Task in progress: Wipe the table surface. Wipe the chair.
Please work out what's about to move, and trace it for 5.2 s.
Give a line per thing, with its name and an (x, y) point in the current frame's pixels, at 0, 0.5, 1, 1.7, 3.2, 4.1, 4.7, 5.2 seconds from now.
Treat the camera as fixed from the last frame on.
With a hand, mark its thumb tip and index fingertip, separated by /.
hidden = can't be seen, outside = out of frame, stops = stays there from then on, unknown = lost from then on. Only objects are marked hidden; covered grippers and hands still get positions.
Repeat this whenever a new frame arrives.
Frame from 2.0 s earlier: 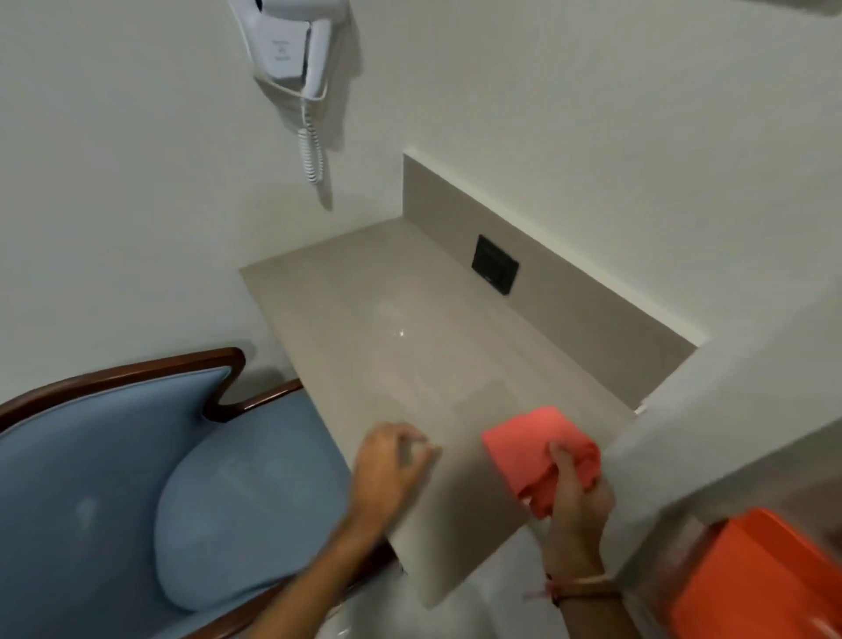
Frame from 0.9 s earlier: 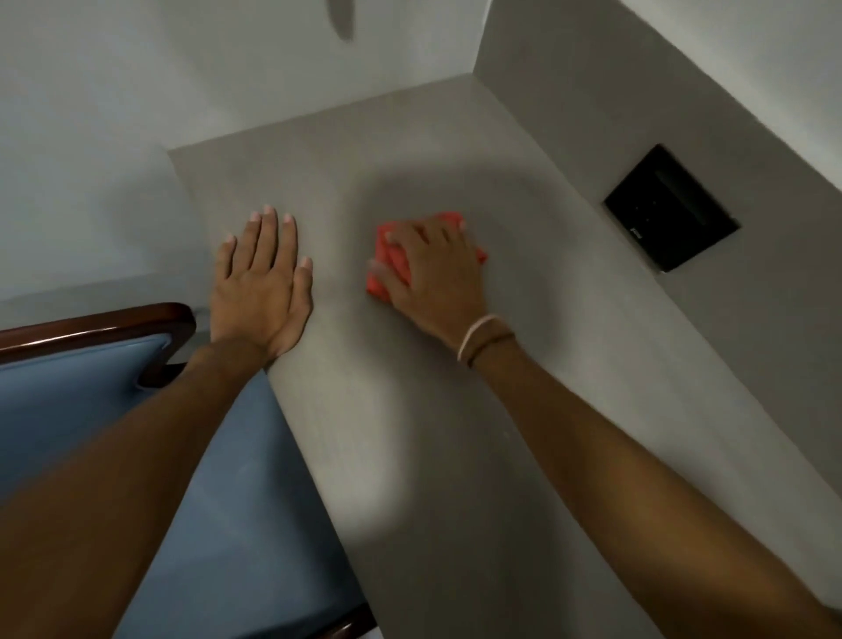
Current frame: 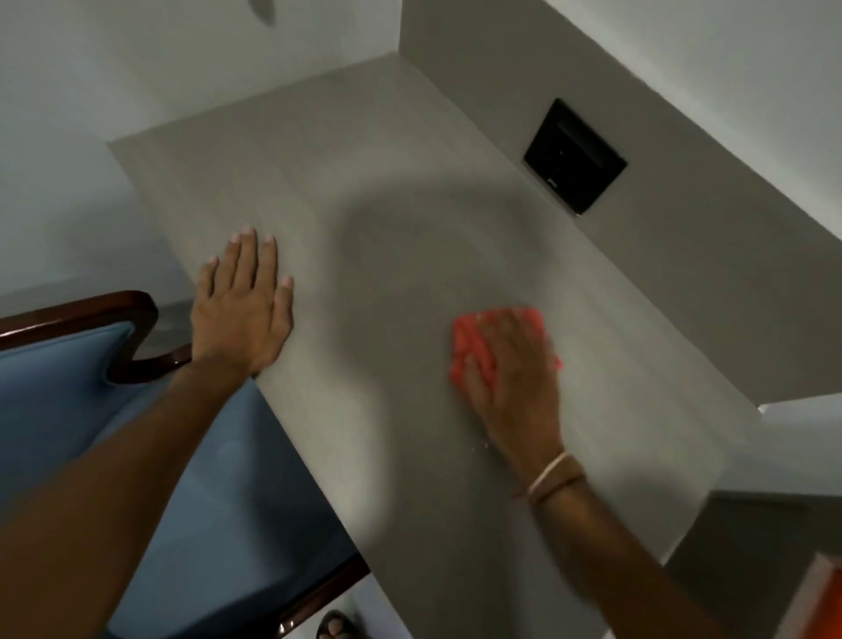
red-orange cleaning cloth: (500, 348) (445, 373) (508, 391) (517, 345) (131, 506) (224, 398) (224, 411) (229, 435)
left hand: (284, 282)/(263, 242) (277, 273)/(258, 233) (280, 274)/(260, 233) (285, 288)/(267, 246) outside outside outside (6, 362)/outside
right hand: (467, 358)/(474, 327) (422, 404)/(420, 354) (477, 407)/(488, 362) (491, 352)/(511, 315) (136, 500)/(92, 473) (201, 415)/(211, 367) (201, 430)/(205, 395) (203, 459)/(212, 423)

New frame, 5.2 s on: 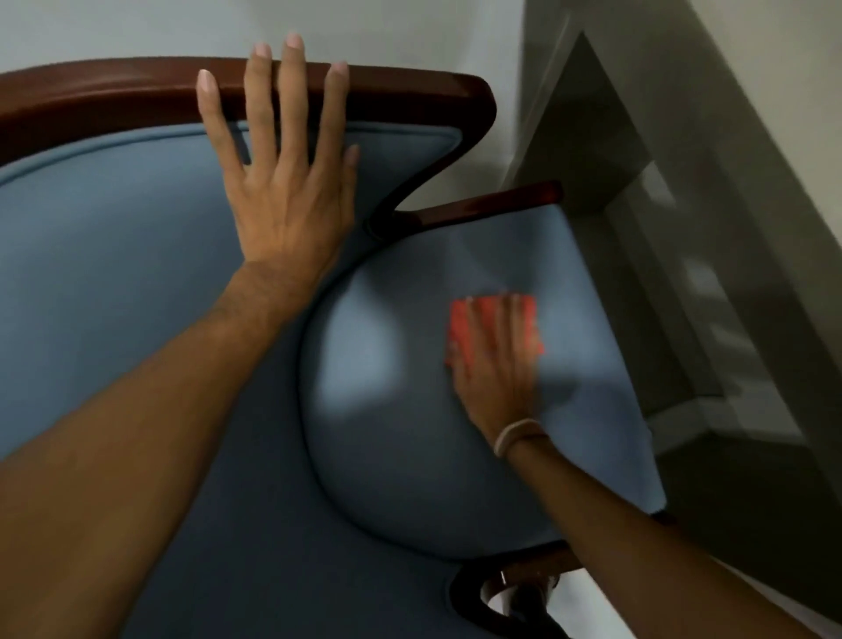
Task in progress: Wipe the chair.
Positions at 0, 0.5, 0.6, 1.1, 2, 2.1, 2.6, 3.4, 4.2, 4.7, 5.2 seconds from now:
red-orange cleaning cloth: (493, 331) (387, 368) (384, 348) (327, 381) (368, 418) (409, 439) (396, 415) (337, 329) (261, 475) (273, 637) (139, 502)
left hand: (341, 135)/(325, 59) (437, 375)/(405, 339) (422, 368)/(413, 322) (348, 399)/(316, 364) (411, 418)/(368, 379) (450, 444)/(404, 395) (536, 418)/(390, 296) outside outside outside outside
right hand: (458, 349)/(472, 310) (446, 344)/(444, 301) (448, 336)/(446, 295) (447, 336)/(448, 290) (437, 344)/(448, 293) (438, 353)/(450, 301) (559, 312)/(424, 367) (336, 285)/(344, 331) (256, 431)/(250, 424) (217, 630)/(215, 589) (81, 476)/(168, 415)

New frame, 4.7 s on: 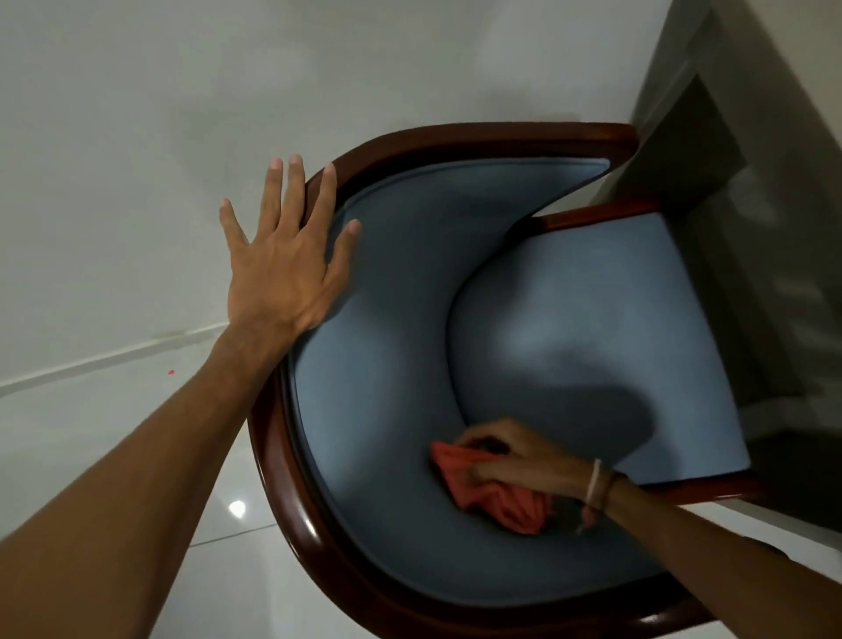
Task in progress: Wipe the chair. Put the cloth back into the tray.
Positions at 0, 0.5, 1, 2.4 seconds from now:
red-orange cleaning cloth: (491, 487) (399, 401) (506, 532) outside
left hand: (351, 225)/(323, 169) (355, 227)/(328, 170) (371, 240)/(346, 185) unknown
right hand: (457, 479)/(447, 459) (381, 377)/(402, 352) (507, 466)/(456, 432) outside

